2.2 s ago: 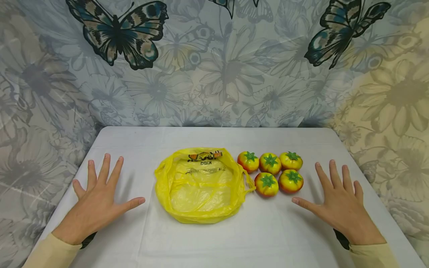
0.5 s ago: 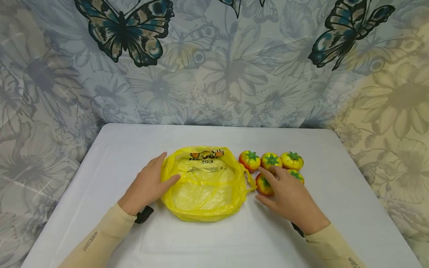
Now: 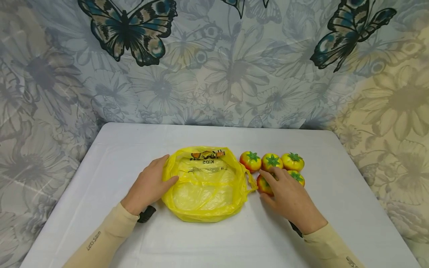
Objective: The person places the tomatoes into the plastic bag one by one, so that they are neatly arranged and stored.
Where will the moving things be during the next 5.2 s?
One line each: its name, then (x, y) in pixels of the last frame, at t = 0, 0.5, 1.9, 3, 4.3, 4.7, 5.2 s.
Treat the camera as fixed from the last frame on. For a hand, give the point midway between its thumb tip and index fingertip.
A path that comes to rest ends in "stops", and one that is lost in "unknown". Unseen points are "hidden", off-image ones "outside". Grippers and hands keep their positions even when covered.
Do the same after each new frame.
yellow-red tomato: (267, 185) (267, 184) (199, 161) (188, 165) (191, 166) stops
right hand: (266, 184) (266, 183) (199, 164) (187, 167) (281, 181) (294, 180) (295, 181)

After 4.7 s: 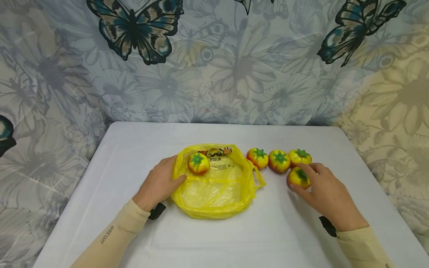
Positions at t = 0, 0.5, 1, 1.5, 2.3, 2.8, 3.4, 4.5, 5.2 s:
yellow-red tomato: (299, 179) (298, 179) (301, 174) (289, 166) (254, 153) (237, 154) (225, 159) (220, 164) (219, 164)
right hand: (301, 177) (302, 178) (302, 175) (290, 166) (256, 155) (238, 154) (225, 160) (220, 165) (233, 157)

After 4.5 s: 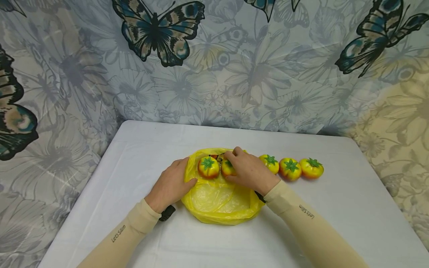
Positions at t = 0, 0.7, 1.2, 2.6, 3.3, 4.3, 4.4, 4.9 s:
yellow-red tomato: (311, 168) (311, 168) (311, 168) (313, 168) (316, 167) (249, 169) (240, 172) (212, 188)
right hand: (231, 169) (244, 162) (302, 162) (315, 167) (317, 166) (250, 171) (241, 174) (213, 190)

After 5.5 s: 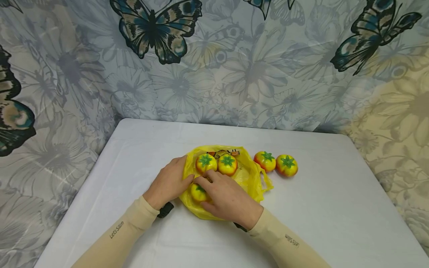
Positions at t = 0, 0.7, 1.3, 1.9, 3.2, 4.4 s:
right hand: (202, 192) (201, 195) (203, 195) (254, 169) (289, 163) (294, 160)

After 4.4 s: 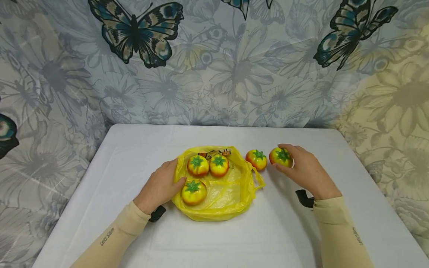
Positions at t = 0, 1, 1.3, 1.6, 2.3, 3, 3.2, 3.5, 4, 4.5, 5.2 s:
yellow-red tomato: (281, 158) (255, 162) (238, 167) (226, 173) (217, 184) (217, 189) (217, 190) (218, 192) stops
right hand: (282, 157) (256, 161) (239, 166) (226, 172) (218, 184) (217, 191) (218, 192) (218, 193) (218, 194) (231, 174) (261, 150)

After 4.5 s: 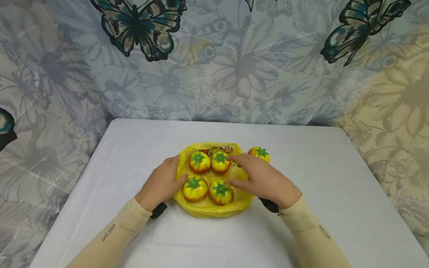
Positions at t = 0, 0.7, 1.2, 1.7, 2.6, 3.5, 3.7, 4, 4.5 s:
yellow-red tomato: (259, 156) (259, 156) (259, 156) (259, 156) (261, 150) (247, 156) (243, 159) (240, 162) (237, 167)
right hand: (233, 171) (263, 148) (261, 153) (261, 153) (264, 148) (248, 155) (245, 159) (240, 162) (237, 167)

